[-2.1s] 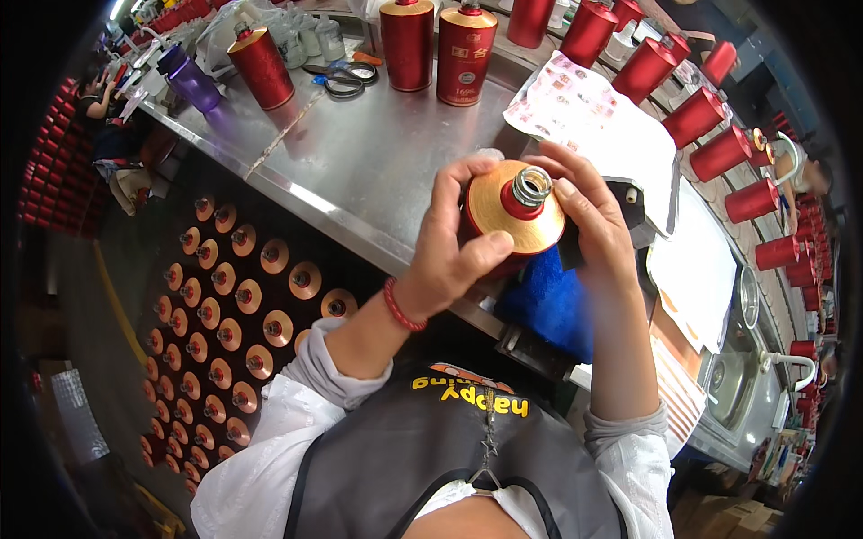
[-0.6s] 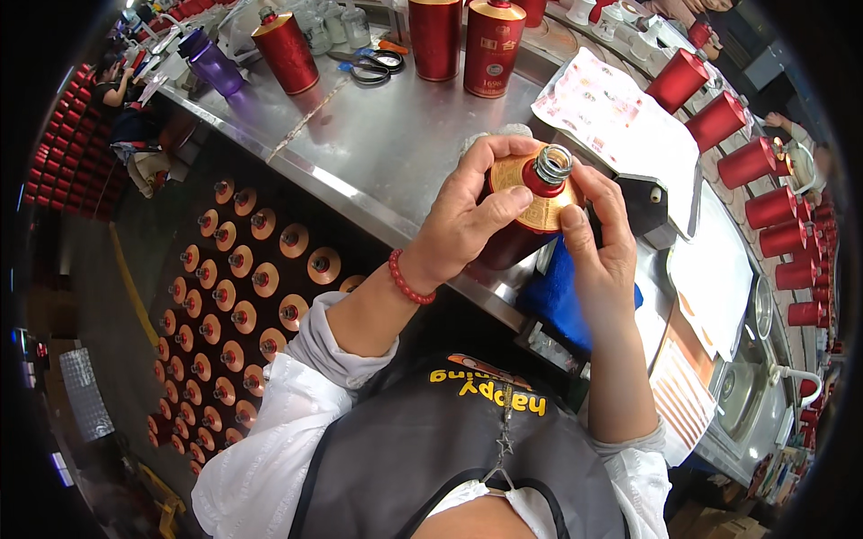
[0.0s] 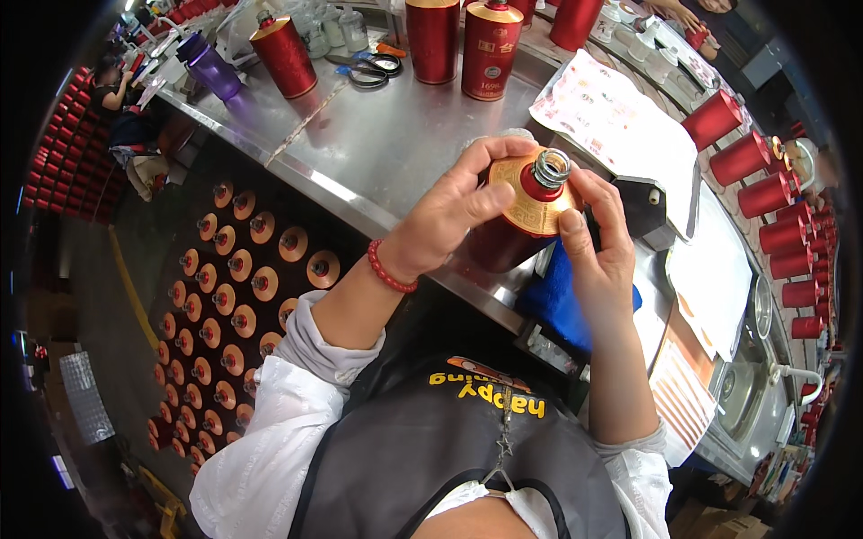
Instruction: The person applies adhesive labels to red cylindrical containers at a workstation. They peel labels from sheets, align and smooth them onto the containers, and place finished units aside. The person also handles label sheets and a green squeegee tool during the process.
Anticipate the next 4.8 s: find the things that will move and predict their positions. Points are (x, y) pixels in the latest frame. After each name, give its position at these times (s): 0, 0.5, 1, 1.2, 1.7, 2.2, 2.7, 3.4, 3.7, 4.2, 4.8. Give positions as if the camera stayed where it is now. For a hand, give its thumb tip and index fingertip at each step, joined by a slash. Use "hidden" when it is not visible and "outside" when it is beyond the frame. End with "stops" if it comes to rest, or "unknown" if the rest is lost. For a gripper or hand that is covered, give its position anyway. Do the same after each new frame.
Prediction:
sheet of gold ring labels: hidden hidden hidden hidden hidden hidden (662, 357) (668, 359) (669, 374) (660, 367) (664, 368)
small grey wiping cloth: (499, 136) (515, 139) (517, 134) (513, 148) (454, 181) (615, 435) hidden hidden hidden hidden hidden
left hand: (517, 186)/(528, 143) (526, 204)/(530, 152) (535, 209)/(530, 147) (526, 224)/(521, 161) (491, 282)/(455, 203) (594, 445)/(603, 457) (641, 366)/(643, 358) (650, 361)/(659, 343) (657, 377)/(663, 361) (664, 362)/(670, 351) (656, 369)/(661, 356)
right hand: (560, 214)/(569, 171) (554, 217)/(568, 172) (554, 212)/(568, 171) (552, 229)/(566, 178) (610, 257)/(624, 236) (611, 432)/(613, 426) (639, 371)/(634, 365) (660, 357)/(654, 352) (663, 377)/(660, 364) stops

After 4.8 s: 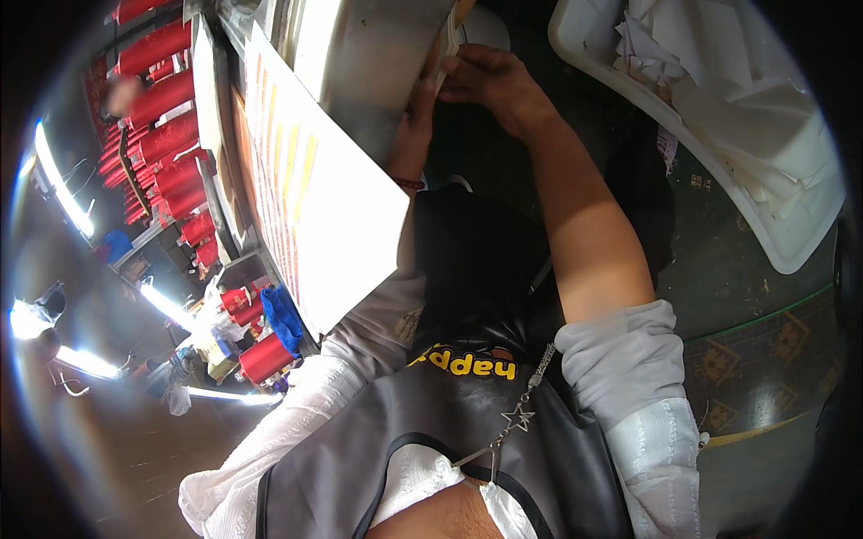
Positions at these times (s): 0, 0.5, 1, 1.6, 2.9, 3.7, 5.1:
sheet of gold ring labels: (446, 43) (445, 45) (448, 40) (447, 42) (443, 60) hidden (590, 142)
left hand: (434, 83)/(415, 69) (428, 83)/(413, 71) (429, 82)/(416, 70) (429, 82)/(415, 71) (410, 87)/(397, 75) (415, 103)/(409, 93) (402, 137)/(394, 122)
right hand: (444, 60)/(438, 60) (439, 59)/(435, 63) (437, 64)/(433, 63) (439, 64)/(433, 60) (452, 67)/(460, 37) (427, 83)/(424, 84) (702, 180)/(697, 148)

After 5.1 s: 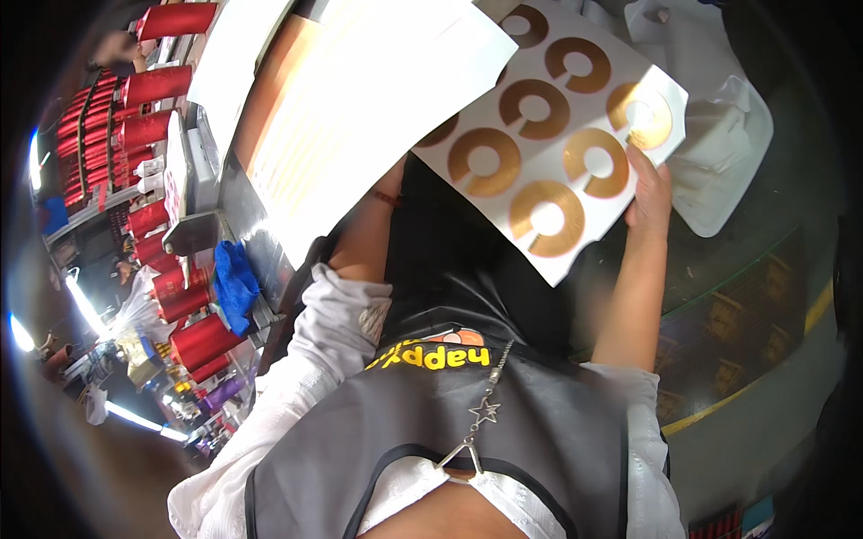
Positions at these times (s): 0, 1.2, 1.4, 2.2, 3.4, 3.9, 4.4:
sheet of gold ring labels: (546, 128) outside outside hidden hidden hidden hidden
small grey wiping cloth: hidden (359, 273) (327, 294) hidden hidden hidden hidden
left hand: (389, 115)/(380, 105) (358, 295)/(368, 257) (332, 325)/(337, 283) (342, 211)/(347, 209) (354, 180)/(334, 156) (358, 143)/(347, 126) (359, 142)/(345, 121)

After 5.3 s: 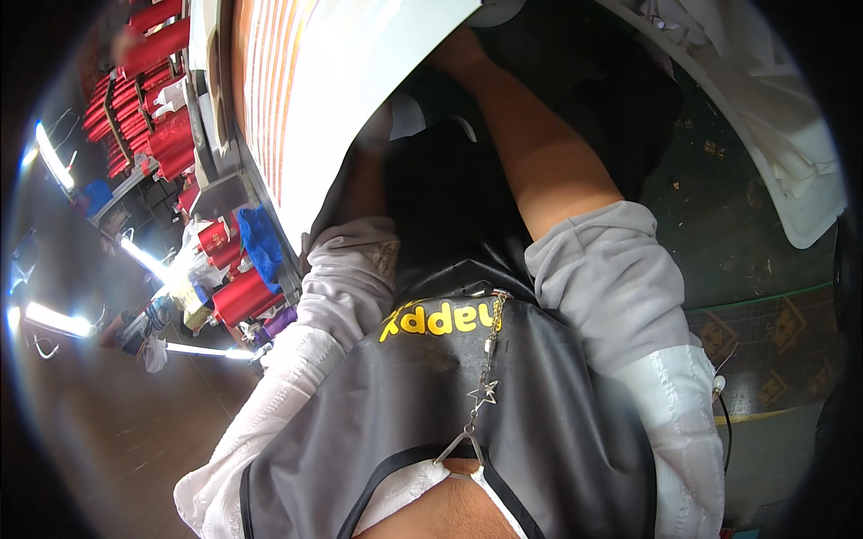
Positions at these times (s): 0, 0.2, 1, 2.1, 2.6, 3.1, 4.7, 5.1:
pink printed label sheet: hidden hidden hidden (531, 97) (537, 99) (510, 107) (799, 259) hidden
left hand: (364, 70)/(356, 66) (355, 77)/(357, 75) (396, 94)/(388, 87) (484, 183)/(470, 156) (471, 176)/(466, 150) (402, 179)/(379, 147) (409, 163)/(385, 140) (396, 177)/(373, 157)
right hand: (414, 33)/(415, 21) (408, 39)/(411, 35) (405, 50)/(413, 33) (487, 179)/(485, 118) (494, 170)/(486, 130) (523, 121)/(516, 94) (830, 360)/(838, 315) unknown

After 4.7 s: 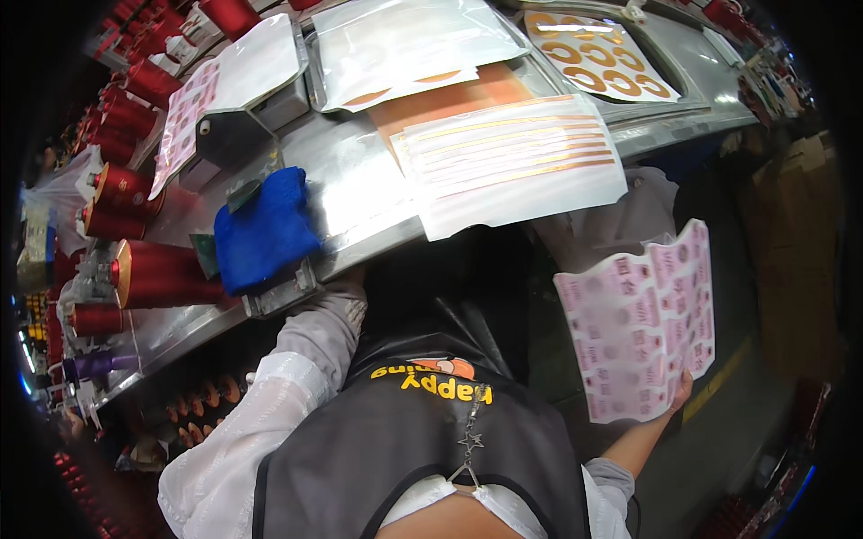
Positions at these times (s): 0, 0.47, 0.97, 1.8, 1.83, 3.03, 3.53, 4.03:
pink printed label sheet: (638, 323) (678, 113) (615, 70) (611, 65) (609, 63) (609, 70) (611, 70) (611, 59)
left hand: (377, 242)/(370, 214) (361, 248)/(351, 221) (318, 278)/(303, 253) (314, 279)/(302, 257) (314, 279)/(301, 257) (305, 285)/(294, 266) (305, 283)/(294, 265) (308, 274)/(298, 257)
right hand: (674, 356)/(670, 339) (751, 161)/(747, 146) (688, 79)/(715, 76) (623, 87)/(624, 83) (624, 81)/(621, 73) (644, 111)/(655, 105) (640, 103)/(648, 93) (577, 76)/(560, 47)

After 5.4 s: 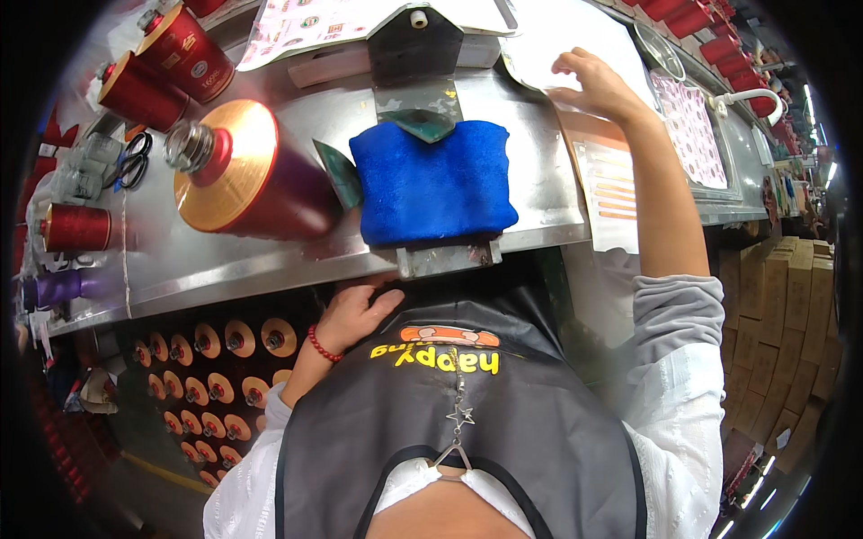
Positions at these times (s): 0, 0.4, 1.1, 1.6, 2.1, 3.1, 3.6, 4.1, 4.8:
red bottle with gold shoulder: (252, 175) (252, 175) (252, 175) (252, 175) (252, 175) (252, 175) (252, 175) (254, 159) (230, 183)
white backing paper sheet: (580, 47) (569, 54) (584, 24) (648, 27) (734, 185) (654, 284) hidden hidden hidden
green squeegee: (425, 127) (425, 127) (425, 127) (425, 127) (425, 127) (425, 127) (419, 105) (407, 157) hidden
small grey wiping cloth: hidden hidden hidden hidden hidden (422, 282) (205, 236) (189, 217) (172, 195)
left hand: (398, 298)/(398, 278) (399, 298)/(397, 281) (384, 297)/(381, 294) (397, 293)/(392, 274) (421, 293)/(420, 272) (453, 314)/(457, 294) (257, 273)/(194, 219) (324, 202)/(178, 155) (270, 227)/(159, 164)
right hand: (553, 89)/(560, 73) (550, 54)/(555, 60) (596, 33)/(595, 31) outside (792, 180)/(789, 167) (708, 231)/(699, 231) (420, 126)/(420, 86) (406, 161)/(371, 152) (339, 80)/(331, 71)

